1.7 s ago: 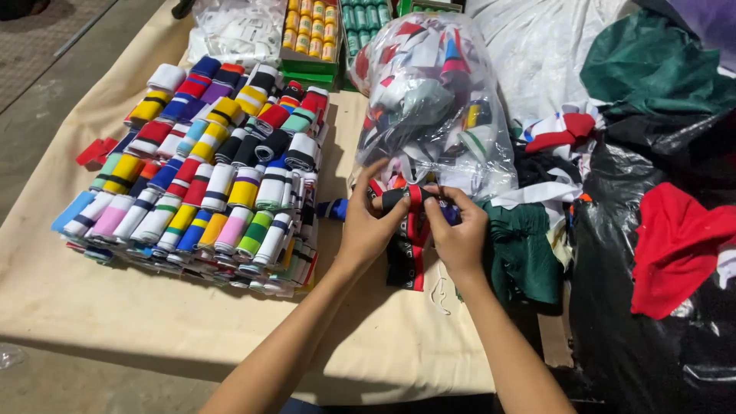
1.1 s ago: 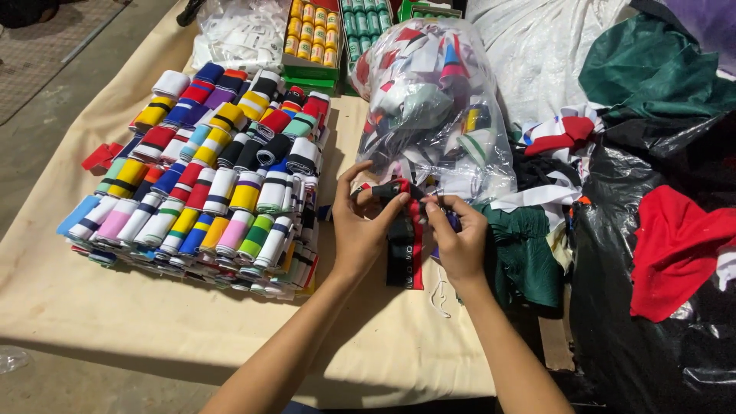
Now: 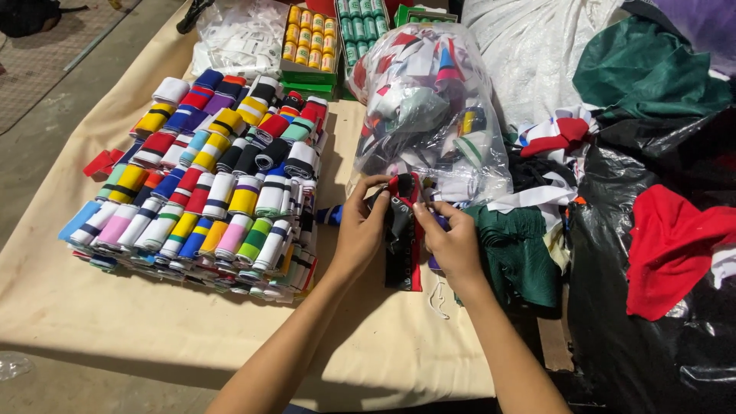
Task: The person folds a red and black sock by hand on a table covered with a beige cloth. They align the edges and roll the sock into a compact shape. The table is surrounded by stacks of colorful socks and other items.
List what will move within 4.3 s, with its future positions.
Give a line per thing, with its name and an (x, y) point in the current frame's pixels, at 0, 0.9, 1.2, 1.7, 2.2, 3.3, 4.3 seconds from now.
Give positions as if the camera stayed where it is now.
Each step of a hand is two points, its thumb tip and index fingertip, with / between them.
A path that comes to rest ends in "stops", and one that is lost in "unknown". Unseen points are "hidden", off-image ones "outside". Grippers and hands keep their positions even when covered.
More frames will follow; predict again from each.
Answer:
purple-handled thread snips: (437, 217) (443, 215) (448, 213) (450, 212) (425, 230) stops
left hand: (384, 192)/(391, 175) (402, 205)/(377, 160) (405, 200)/(394, 167) (417, 213)/(405, 186) (409, 203)/(396, 171) stops
right hand: (416, 207)/(414, 213) (417, 208)/(423, 207) (420, 205)/(428, 203) (421, 203)/(427, 204) (420, 208)/(420, 247) (421, 206)/(418, 232) (420, 208)/(413, 229)

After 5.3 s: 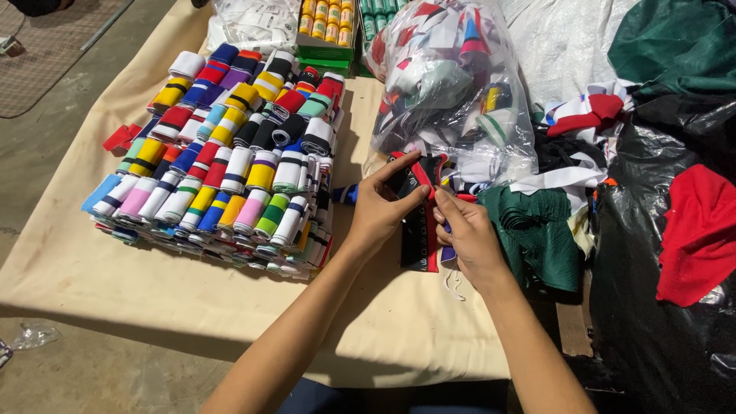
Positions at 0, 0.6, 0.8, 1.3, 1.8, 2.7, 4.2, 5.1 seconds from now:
right hand: (439, 192)/(425, 191) (439, 191)/(426, 200) (439, 192)/(426, 198) (441, 190)/(428, 204) (440, 188)/(432, 211) (441, 187)/(436, 209) (442, 189)/(429, 205) (440, 190)/(432, 211)

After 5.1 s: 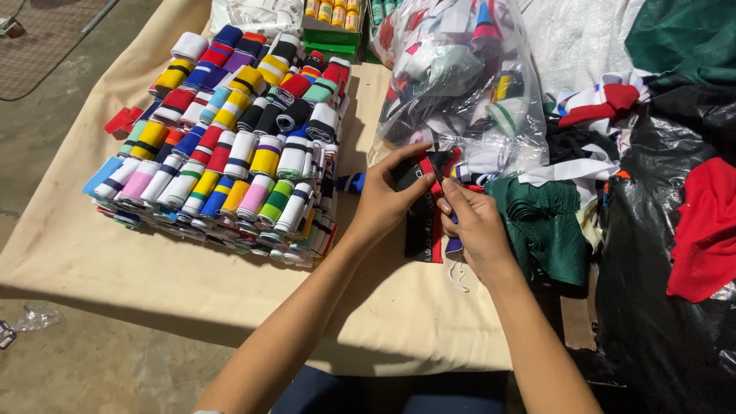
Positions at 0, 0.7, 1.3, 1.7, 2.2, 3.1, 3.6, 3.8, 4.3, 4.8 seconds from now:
purple-handled thread snips: (445, 191) (454, 199) stops
left hand: (435, 174)/(428, 138) (445, 186)/(437, 138) (435, 162)/(436, 135) (437, 163)/(433, 132) (429, 160)/(424, 133) (436, 158)/(426, 129) (437, 161)/(424, 128) stops

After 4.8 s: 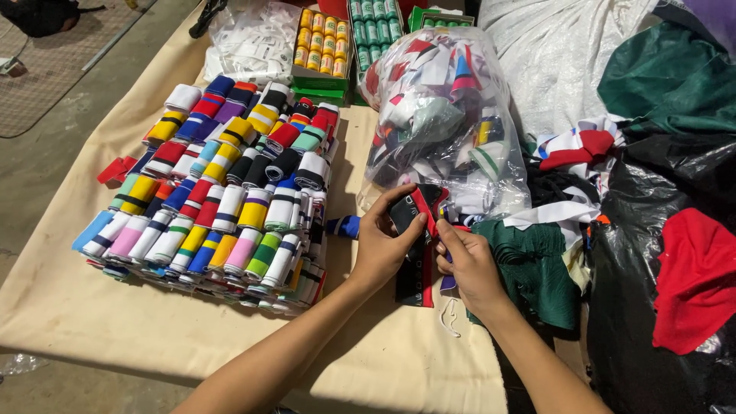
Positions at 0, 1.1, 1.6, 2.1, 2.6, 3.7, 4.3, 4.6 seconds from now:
right hand: (441, 222)/(437, 249) (441, 222)/(428, 235) (441, 224)/(429, 234) (441, 222)/(430, 237) (442, 222)/(429, 235) (442, 221)/(428, 234) (442, 218)/(432, 239) (443, 218)/(433, 239)

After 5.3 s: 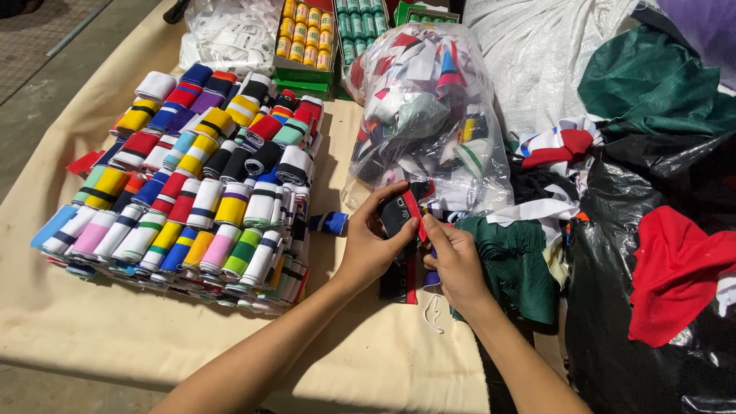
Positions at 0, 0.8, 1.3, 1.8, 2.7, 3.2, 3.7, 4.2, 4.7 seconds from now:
red and black sock: (404, 210) (405, 215) (406, 213) (405, 223) (402, 217) (432, 209) (433, 209) (421, 220) (425, 216)
purple-handled thread snips: (431, 241) (433, 243) (434, 243) (451, 226) (444, 235) (468, 222) (469, 223) (463, 218) (463, 219)
left hand: (416, 219)/(402, 177) (420, 225)/(408, 181) (419, 225)/(407, 180) (408, 215)/(410, 195) (404, 205)/(374, 166) (412, 208)/(409, 188) (415, 214)/(399, 180) (403, 203)/(398, 177) (390, 198)/(380, 163)
right hand: (426, 217)/(414, 233) (427, 217)/(413, 228) (428, 217)/(415, 228) (430, 218)/(425, 222) (422, 222)/(427, 228) (448, 208)/(448, 233) (455, 206)/(459, 217) (438, 212)/(445, 225) (443, 214)/(450, 204)

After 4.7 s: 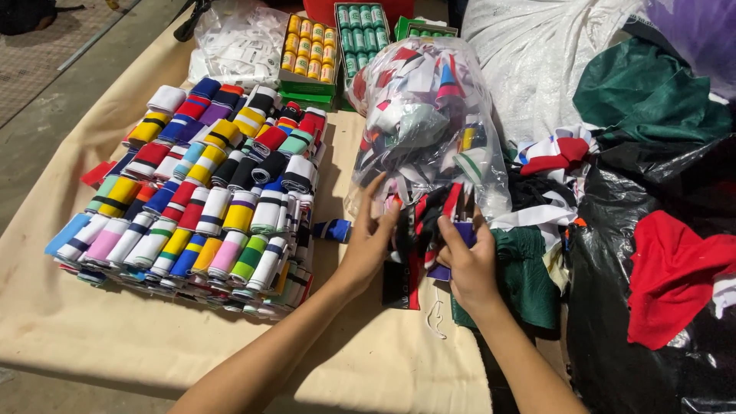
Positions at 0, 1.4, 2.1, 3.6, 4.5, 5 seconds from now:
red and black sock: (427, 222) (404, 214) stops
purple-handled thread snips: (463, 225) (449, 233) (429, 247) stops
left hand: (392, 205)/(382, 171) (397, 205)/(390, 185) (403, 217)/(392, 184) (408, 218)/(397, 182) stops
right hand: (444, 220)/(450, 210) (438, 222)/(422, 219) (427, 224)/(421, 252) (425, 228)/(414, 242) (426, 230)/(412, 230) (426, 226)/(412, 229)

